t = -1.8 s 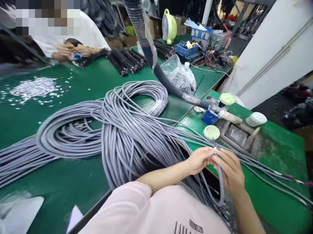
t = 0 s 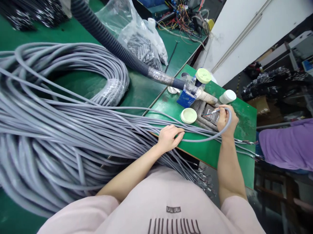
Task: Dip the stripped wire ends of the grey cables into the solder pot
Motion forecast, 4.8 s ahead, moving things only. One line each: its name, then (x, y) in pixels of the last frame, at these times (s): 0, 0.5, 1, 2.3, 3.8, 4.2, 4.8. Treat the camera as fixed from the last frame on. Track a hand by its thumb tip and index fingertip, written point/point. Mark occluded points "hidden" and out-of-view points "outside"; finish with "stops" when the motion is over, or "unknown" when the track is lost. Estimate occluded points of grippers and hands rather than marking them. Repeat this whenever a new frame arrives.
grey cable with stripped wire ends: (226, 127) (222, 124) (220, 122) (207, 164) (208, 173) (207, 179) (206, 174)
left hand: (183, 133)/(184, 132) (183, 134)/(184, 132) (183, 133)/(184, 132) (208, 153)/(202, 156) (212, 157)/(203, 156) (212, 163)/(204, 159) (212, 163)/(203, 161)
right hand: (223, 108)/(219, 107) (227, 110)/(225, 109) (225, 109)/(222, 109) (203, 165)/(202, 174) (205, 172)/(199, 176) (203, 175)/(198, 180) (203, 172)/(197, 176)

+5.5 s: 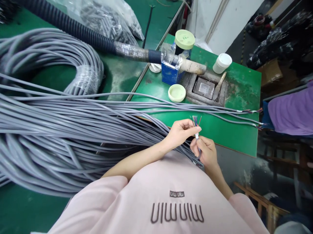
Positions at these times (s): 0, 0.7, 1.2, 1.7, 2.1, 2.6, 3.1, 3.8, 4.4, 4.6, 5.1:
grey cable with stripped wire ends: (199, 146) (205, 108) hidden hidden hidden hidden hidden hidden hidden hidden hidden
grey cable with stripped wire ends: hidden hidden (231, 135) (196, 141) (198, 140) (196, 138) (194, 137) (194, 137) (193, 137) (194, 137) (198, 136)
left hand: (203, 128)/(193, 132) (190, 113)/(191, 109) (191, 137)/(190, 135) (196, 123)/(194, 129) (201, 136)/(198, 137) (193, 126)/(188, 125) (191, 127)/(186, 126) (190, 129)/(192, 125) (186, 124)/(187, 121) (188, 125)/(187, 124) (195, 130)/(193, 130)
right hand: (197, 139)/(191, 146) (201, 165)/(197, 167) (257, 130)/(248, 123) (197, 154)/(192, 156) (197, 141)/(194, 147) (195, 138)/(190, 141) (194, 138)/(189, 140) (194, 137)/(189, 139) (192, 139)/(187, 141) (193, 139)/(188, 138) (193, 132)/(192, 126)

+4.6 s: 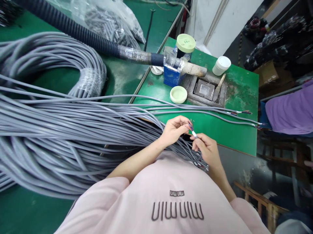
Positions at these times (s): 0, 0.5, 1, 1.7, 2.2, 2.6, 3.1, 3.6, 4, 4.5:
grey cable with stripped wire ends: (197, 138) (201, 137) (204, 133) (208, 135) (207, 131) (209, 129) (220, 126) (220, 125) (220, 125) (210, 131)
left hand: (191, 126)/(190, 125) (198, 131)/(196, 130) (194, 125)/(192, 126) (173, 114)/(173, 118) (174, 116)/(174, 118) (174, 116)/(174, 119) (174, 117)/(174, 119) (174, 117)/(173, 119) (174, 117)/(173, 119) (176, 115)/(177, 113)
right hand: (196, 139)/(191, 138) (196, 132)/(195, 127) (196, 127)/(193, 128) (194, 103)/(199, 112) (181, 91)/(184, 93) (185, 89)/(188, 92) (212, 90)/(213, 93) (211, 90)/(213, 93) (211, 91)/(213, 93) (198, 100)/(202, 107)

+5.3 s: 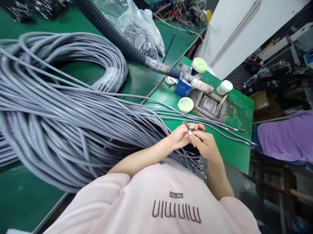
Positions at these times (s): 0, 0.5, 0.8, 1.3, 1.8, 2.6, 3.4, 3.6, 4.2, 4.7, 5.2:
grey cable with stripped wire ends: (193, 138) (201, 142) (202, 148) (193, 147) (195, 147) (196, 146) (222, 139) (232, 122) (218, 110) (220, 106) (236, 108)
left hand: (195, 125)/(195, 130) (196, 130)/(199, 133) (201, 137)/(203, 139) (198, 140)/(197, 140) (202, 139)/(199, 138) (193, 131)/(194, 130) (185, 118)/(189, 120) (173, 116)/(176, 114) (171, 115)/(173, 114) stops
right hand: (191, 136)/(188, 141) (207, 131)/(205, 134) (197, 128)/(199, 128) (236, 121)/(225, 127) (208, 125)/(202, 130) (200, 130)/(197, 129) (207, 124)/(204, 117) (213, 105)/(208, 102) (190, 92)/(189, 93) (194, 90)/(192, 90) (222, 93)/(219, 93)

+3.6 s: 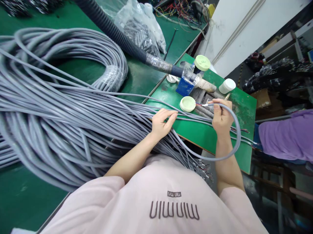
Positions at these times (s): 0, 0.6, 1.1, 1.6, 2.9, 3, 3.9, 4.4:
grey cable with stripped wire ends: (237, 124) (222, 111) (224, 106) (240, 108) (207, 155) (207, 155) (203, 157) (207, 160)
left hand: (176, 116)/(178, 114) (174, 115)/(175, 114) (174, 115)/(175, 114) (174, 115)/(175, 115) (202, 131)/(202, 138) (201, 133)/(198, 143) (199, 134)/(194, 133) (200, 137)/(195, 136)
right hand: (217, 106)/(212, 102) (193, 91)/(191, 92) (197, 89)/(195, 90) (225, 92)/(223, 93) (204, 150)/(202, 144) (206, 148)/(203, 142) (198, 148)/(195, 155) (199, 145)/(194, 140)

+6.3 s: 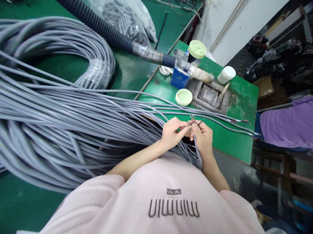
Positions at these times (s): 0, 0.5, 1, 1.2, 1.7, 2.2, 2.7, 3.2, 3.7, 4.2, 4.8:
grey cable with stripped wire ends: (197, 150) (199, 149) (220, 129) (220, 127) (218, 125) (222, 126) (223, 144) (225, 148) (225, 148) (223, 150) (221, 150)
left hand: (190, 127)/(189, 128) (191, 125)/(189, 125) (186, 122)/(186, 122) stops
right hand: (193, 124)/(188, 123) (192, 123)/(192, 124) (215, 99)/(216, 102) (213, 98)/(215, 100) (211, 97)/(213, 100) (213, 95)/(213, 100) (208, 113)/(203, 107) (212, 118)/(204, 114) (214, 119)/(204, 117) (214, 119)/(206, 123) (209, 124)/(203, 119)

